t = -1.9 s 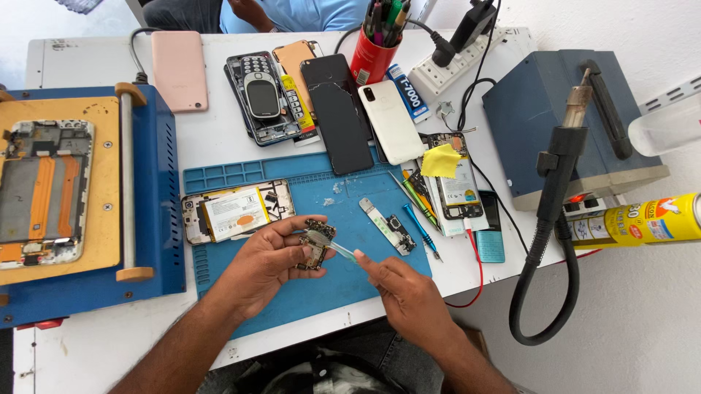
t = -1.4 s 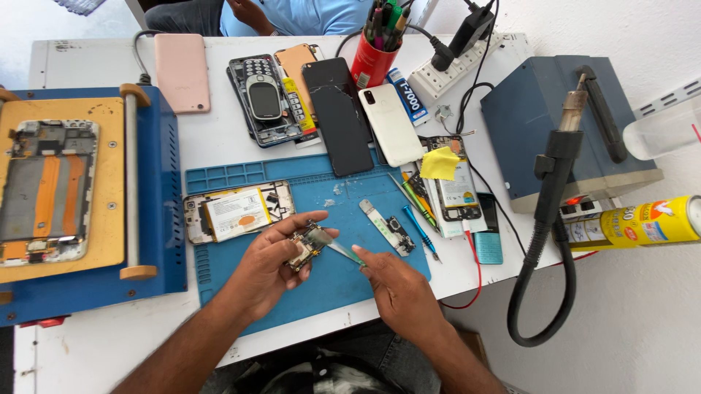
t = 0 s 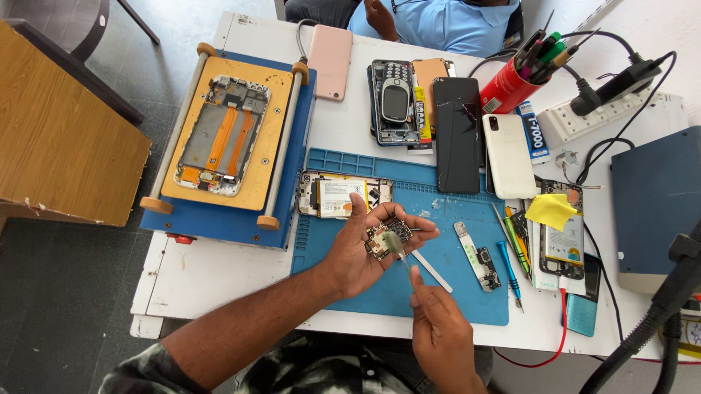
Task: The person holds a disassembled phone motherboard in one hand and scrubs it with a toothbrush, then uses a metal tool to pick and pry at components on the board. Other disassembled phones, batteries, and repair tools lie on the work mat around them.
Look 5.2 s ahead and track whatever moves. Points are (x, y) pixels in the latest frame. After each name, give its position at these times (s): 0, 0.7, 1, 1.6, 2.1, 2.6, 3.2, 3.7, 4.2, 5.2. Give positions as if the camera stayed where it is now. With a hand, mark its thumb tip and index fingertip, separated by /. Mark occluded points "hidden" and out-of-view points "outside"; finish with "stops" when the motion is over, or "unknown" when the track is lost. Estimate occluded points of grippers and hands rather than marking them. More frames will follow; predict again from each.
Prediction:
green toothbrush: (410, 269) (410, 274) (417, 276) (408, 264) (398, 275) (405, 275) (403, 263) (424, 263) (412, 270) (422, 263)
left hand: (350, 192)/(397, 220) (337, 189)/(412, 215) (340, 189)/(405, 224) (348, 197)/(430, 224) (339, 188)/(409, 219) (348, 194)/(424, 230) (356, 199)/(430, 234) (347, 194)/(421, 224) (340, 187)/(408, 217) (343, 191)/(409, 220)
right hand: (416, 306)/(412, 270) (422, 311)/(415, 281) (423, 312)/(413, 298) (419, 301)/(414, 271) (410, 306)/(404, 273) (420, 313)/(411, 281) (409, 304)/(404, 268) (423, 299)/(423, 269) (419, 307)/(415, 276) (423, 296)/(423, 265)

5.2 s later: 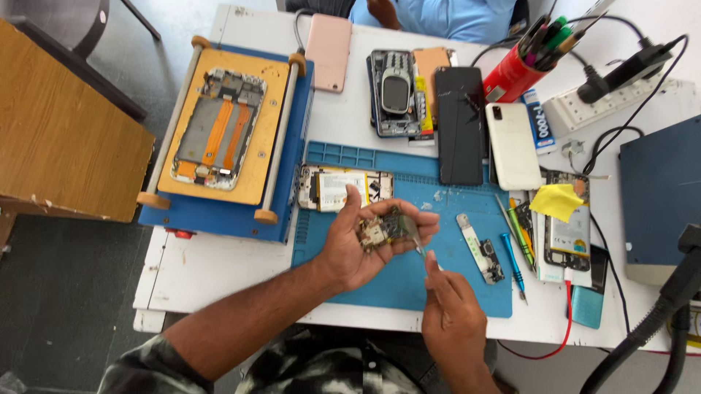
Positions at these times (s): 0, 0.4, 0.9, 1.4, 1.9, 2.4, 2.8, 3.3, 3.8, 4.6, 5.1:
phone motherboard: (382, 230) (376, 226) (388, 236) (379, 227) (382, 232) (385, 237) (384, 238) (383, 238) (382, 239) (386, 245) (390, 248)
green toothbrush: (425, 256) (387, 276) (400, 263) (444, 270) (442, 264) (422, 266) (385, 277) (404, 261) (396, 266) (419, 255) (405, 273)
left hand: (344, 184)/(411, 213) (339, 179)/(399, 207) (349, 191)/(428, 220) (336, 178)/(413, 207) (366, 191)/(414, 194) (347, 185)/(408, 218) (348, 185)/(413, 222) (346, 184)/(410, 221) (345, 188)/(416, 221) (353, 206)/(420, 232) (360, 218)/(430, 224)
right hand: (426, 289)/(425, 258) (405, 309)/(393, 274) (409, 298)/(404, 264) (436, 292)/(450, 264) (427, 254)/(434, 260) (429, 297)/(423, 269) (409, 309)/(395, 278) (419, 300)/(408, 263) (411, 298)/(398, 263) (428, 294)/(417, 272) (421, 305)/(411, 267)

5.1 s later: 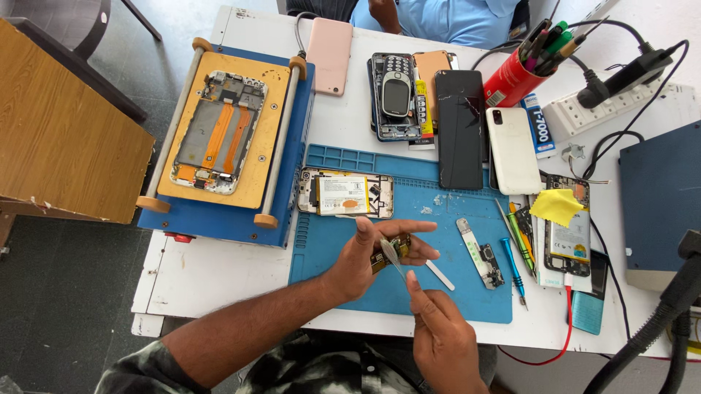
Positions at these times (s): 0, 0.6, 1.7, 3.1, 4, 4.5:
green toothbrush: (405, 277) (474, 263) (472, 248) (423, 263) (386, 279) (390, 277)
left hand: (360, 222)/(431, 228) (360, 219)/(415, 191) (353, 189)/(432, 231) (351, 199)/(421, 238) (346, 196)/(416, 231) (354, 204)/(412, 241)
right hand: (421, 309)/(411, 270) (469, 286)/(477, 253) (466, 275)/(474, 240) (427, 300)/(419, 270) (407, 313)/(394, 274) (406, 318)/(394, 272)

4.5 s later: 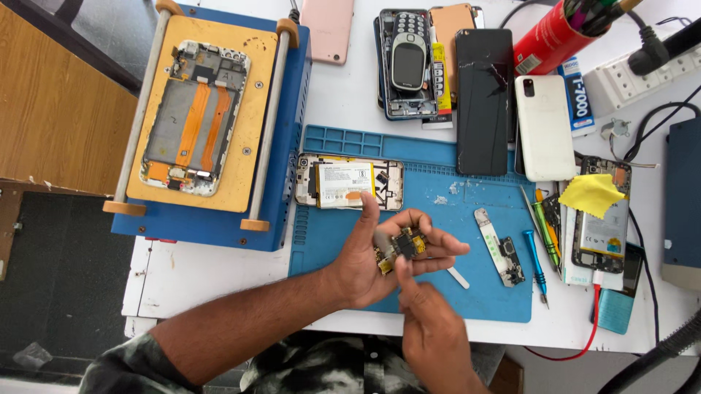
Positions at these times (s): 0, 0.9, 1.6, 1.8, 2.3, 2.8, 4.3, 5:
phone motherboard: (400, 248) (391, 244) (387, 243) (392, 246) (395, 249) (390, 242) (395, 256) (392, 245)
green toothbrush: (398, 266) (400, 266) (413, 267) (435, 265) (437, 274) (422, 274) (400, 280) (388, 283)
left hand: (358, 191)/(422, 232) (349, 183)/(414, 230) (344, 181)/(432, 219) (349, 184)/(444, 218) (354, 185)/(446, 230) (348, 178)/(427, 225) (356, 197)/(431, 243) (352, 192)/(413, 233)
right hand: (414, 308)/(402, 262) (417, 308)/(406, 266) (428, 307)/(418, 266) (443, 302)/(438, 267) (448, 307)/(439, 271) (439, 308)/(426, 278) (411, 318)/(405, 278) (407, 321)/(392, 281)

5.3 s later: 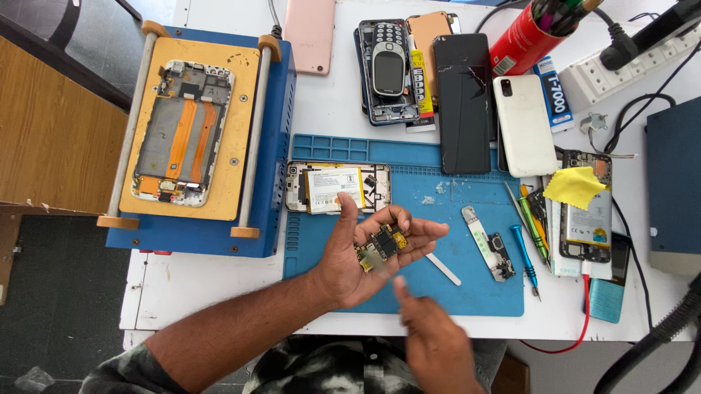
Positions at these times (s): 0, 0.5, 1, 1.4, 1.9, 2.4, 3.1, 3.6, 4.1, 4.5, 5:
phone motherboard: (380, 247) (377, 249) (375, 243) (385, 256) (388, 260) (389, 264) (388, 256) (387, 256) (388, 256) (405, 252) (437, 249)
green toothbrush: (394, 281) (396, 289) (404, 281) (408, 272) (413, 273) (409, 282) (466, 285) (467, 290) (466, 292) (463, 295) (501, 266)
left hand: (338, 191)/(399, 229) (338, 188)/(390, 229) (333, 190)/(414, 201) (347, 202)/(434, 230) (356, 227)/(418, 193) (360, 236)/(416, 191) (345, 193)/(438, 212) (346, 191)/(440, 219) (348, 191)/(440, 219) (384, 219)/(433, 206) (418, 250)/(436, 213)
right hand: (412, 319)/(396, 279) (424, 322)/(402, 285) (421, 314)/(409, 282) (423, 310)/(412, 269) (427, 314)/(417, 272) (426, 315)/(417, 277) (465, 309)/(473, 274) (459, 313)/(473, 278) (456, 313)/(472, 281) (442, 308)/(457, 275) (467, 271)/(479, 255)

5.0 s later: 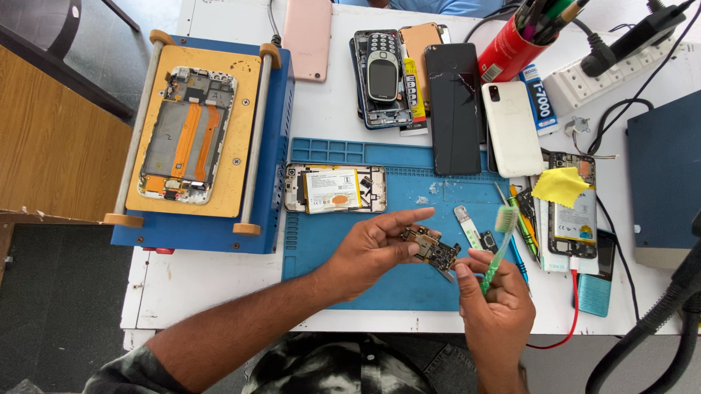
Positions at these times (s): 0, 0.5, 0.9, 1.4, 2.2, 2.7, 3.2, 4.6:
phone motherboard: (432, 248) (430, 255) (416, 254) (411, 245) (407, 244) (405, 243) (409, 237) (376, 202)
green toothbrush: (494, 264) (483, 267) (476, 266) (484, 269) (476, 276) (478, 281) (479, 253) (449, 238)
metal tweezers: (445, 274) (445, 274) (445, 274) (445, 274) (445, 274) (445, 274) (445, 274) (477, 276)
left hand: (413, 249)/(430, 214) (411, 246)/(434, 223) (414, 247)/(440, 233) (394, 217)/(434, 212) (384, 209)/(433, 206) (384, 212)/(432, 205) (382, 207)/(428, 202) (366, 188)/(387, 163)
right hand: (461, 269)/(473, 254) (452, 274)/(466, 246) (446, 275)/(457, 248) (456, 274)/(457, 266) (450, 280)/(448, 275) (489, 279)/(455, 272) (463, 259)/(468, 240) (495, 280)/(477, 271)

